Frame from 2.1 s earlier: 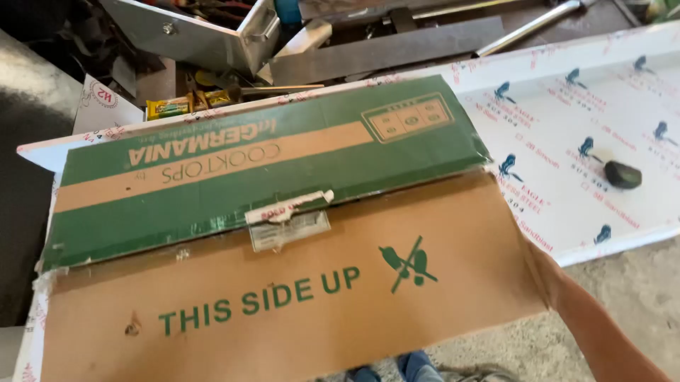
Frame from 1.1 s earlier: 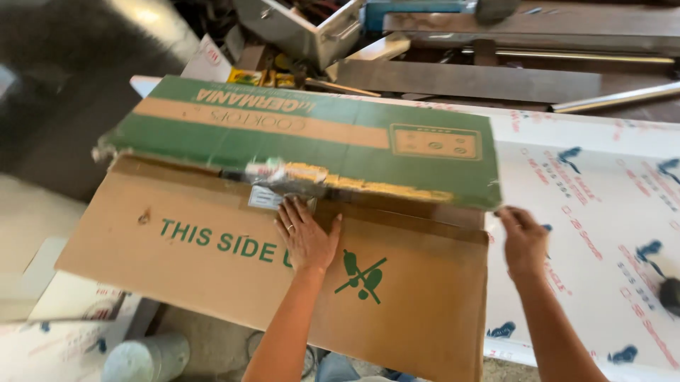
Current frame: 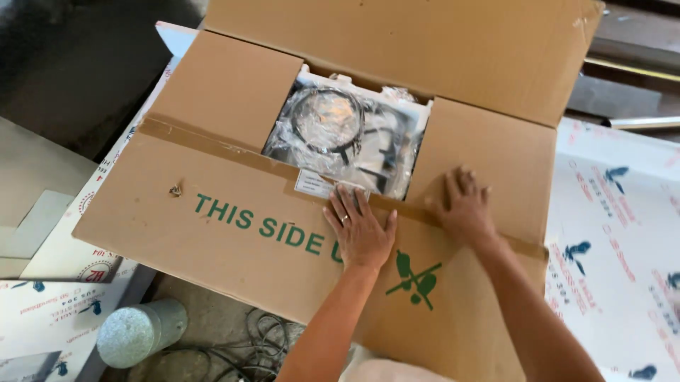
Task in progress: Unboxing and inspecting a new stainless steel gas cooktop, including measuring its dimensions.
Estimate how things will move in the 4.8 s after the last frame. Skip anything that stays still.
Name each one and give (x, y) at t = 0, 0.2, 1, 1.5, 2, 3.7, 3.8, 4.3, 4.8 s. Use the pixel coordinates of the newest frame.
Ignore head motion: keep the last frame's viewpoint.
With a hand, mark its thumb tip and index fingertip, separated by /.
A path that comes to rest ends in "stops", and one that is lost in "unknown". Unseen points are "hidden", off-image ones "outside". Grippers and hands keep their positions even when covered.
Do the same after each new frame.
cardboard cooktop box: (340, 164) (339, 177) (339, 305) (335, 241) (333, 199) (343, 207) (346, 208) (342, 202) (339, 201)
black wok ring in plastic bag: (326, 119) (326, 119) (326, 119) (326, 119) (326, 119) (326, 119) (326, 119) (344, 125) (332, 121)
left hand: (395, 214)/(356, 188) (398, 222)/(367, 193) outside outside (343, 368)/(307, 334) (153, 176)/(123, 172) (166, 171)/(134, 169) (320, 134)/(297, 126) (289, 112)/(279, 116)
right hand: (434, 196)/(460, 167) (419, 241)/(446, 209) outside outside outside/(415, 381) (559, 347)/(566, 357) (544, 332)/(546, 344) (537, 322)/(554, 326) (526, 317)/(552, 323)

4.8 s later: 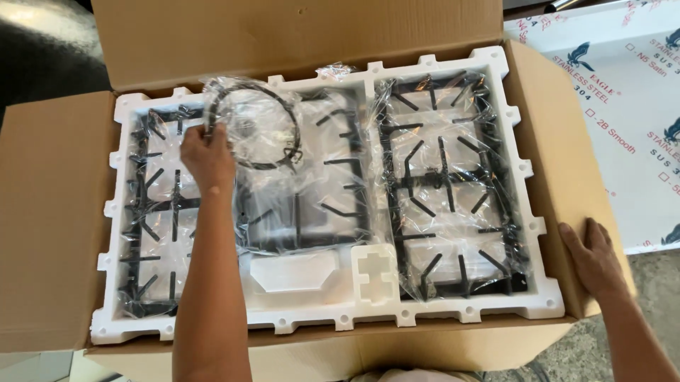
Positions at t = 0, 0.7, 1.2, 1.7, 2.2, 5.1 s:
cardboard cooktop box: (313, 202) (334, 190) stops
black wok ring in plastic bag: (253, 125) hidden hidden (199, 330) (286, 261) (358, 162)
narrow black grate in clear plastic: (446, 186) (479, 185) (478, 177) (499, 184) (509, 193) (453, 122)
white foam packing tray: (319, 199) (319, 199) (319, 199) (319, 199) (319, 199) (359, 187)
right hand: (563, 230)/(591, 222) (466, 193)/(487, 195) (479, 185)/(489, 195) (503, 184)/(520, 197) (510, 190)/(528, 196) unknown

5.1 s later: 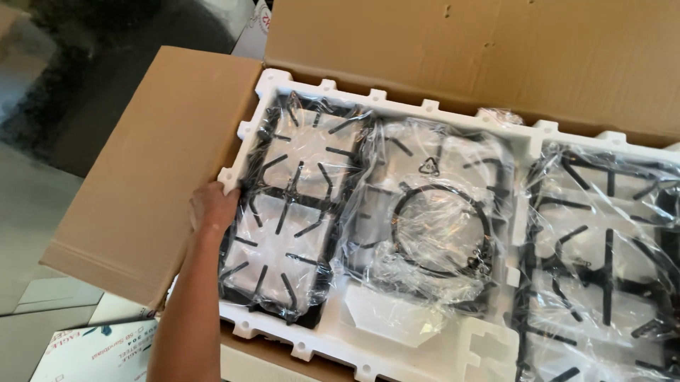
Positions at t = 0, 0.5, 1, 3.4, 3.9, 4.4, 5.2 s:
black wok ring in plastic bag: (442, 231) (442, 231) (442, 231) outside outside outside outside
narrow black grate in clear plastic: (608, 281) (608, 281) (608, 281) hidden hidden hidden outside
white foam packing tray: (430, 244) (448, 240) (440, 252) outside hidden hidden hidden
left hand: (238, 191)/(225, 194) (243, 193)/(228, 192) (238, 199)/(224, 207) outside outside outside outside

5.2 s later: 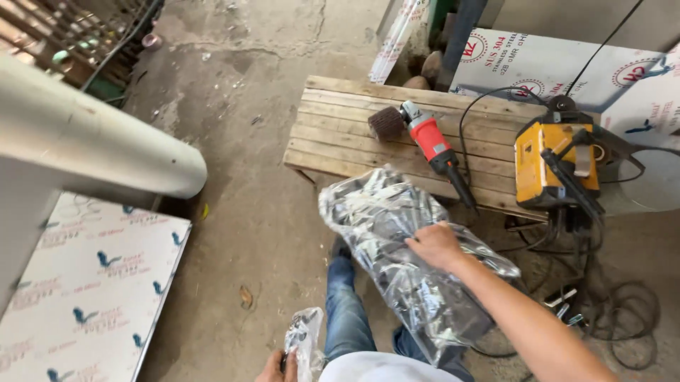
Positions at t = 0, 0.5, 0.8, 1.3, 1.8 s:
black wok ring in plastic bag: (303, 342) (305, 247) (306, 176) (309, 56) (315, 30)
narrow black grate in clear plastic: (414, 260) (318, 142) (316, 63) (325, 24) (325, 24)
red drum sander: (428, 138) (428, 138) (428, 138) (428, 138) (454, 106)
right hand: (408, 243)/(422, 247) (329, 164)/(339, 172) (325, 100)/(331, 109) (369, 93)/(376, 89) (432, 113)/(464, 85)

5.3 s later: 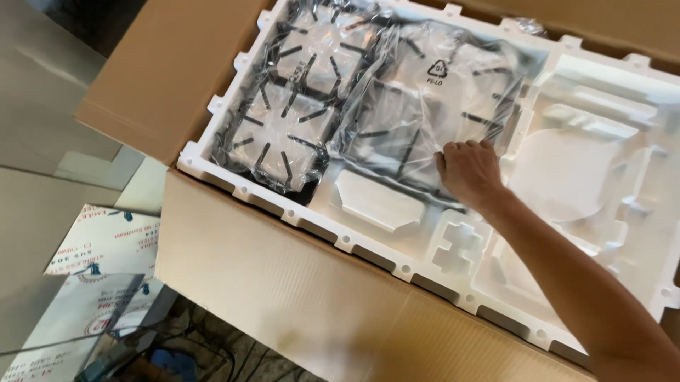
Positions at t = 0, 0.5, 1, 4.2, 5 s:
wide black grate in cloudy plastic bag: (430, 111) (415, 134) (429, 154) (589, 286) hidden
small clear bag of metal fittings: hidden hidden hidden (409, 167) (259, 309)
right hand: (437, 154)/(452, 163) (427, 167)/(455, 184) (540, 222)/(535, 219) outside/(676, 353) unknown

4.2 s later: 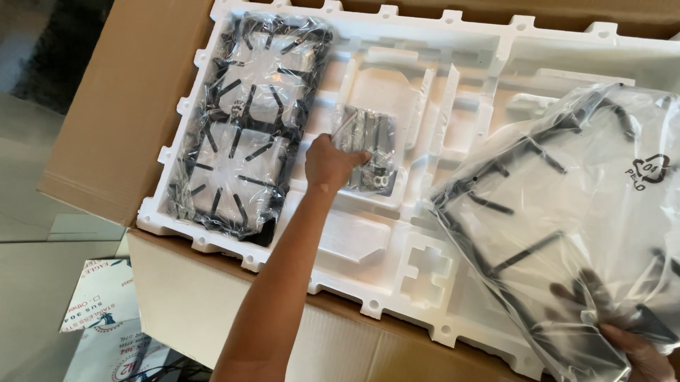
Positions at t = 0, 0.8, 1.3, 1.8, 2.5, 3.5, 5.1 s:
wide black grate in cloudy plastic bag: (579, 233) hidden hidden outside outside outside outside
small clear bag of metal fittings: (364, 149) (218, 317) outside outside outside outside hidden
left hand: (368, 154)/(325, 130) (227, 343)/(209, 322) outside outside outside outside unknown

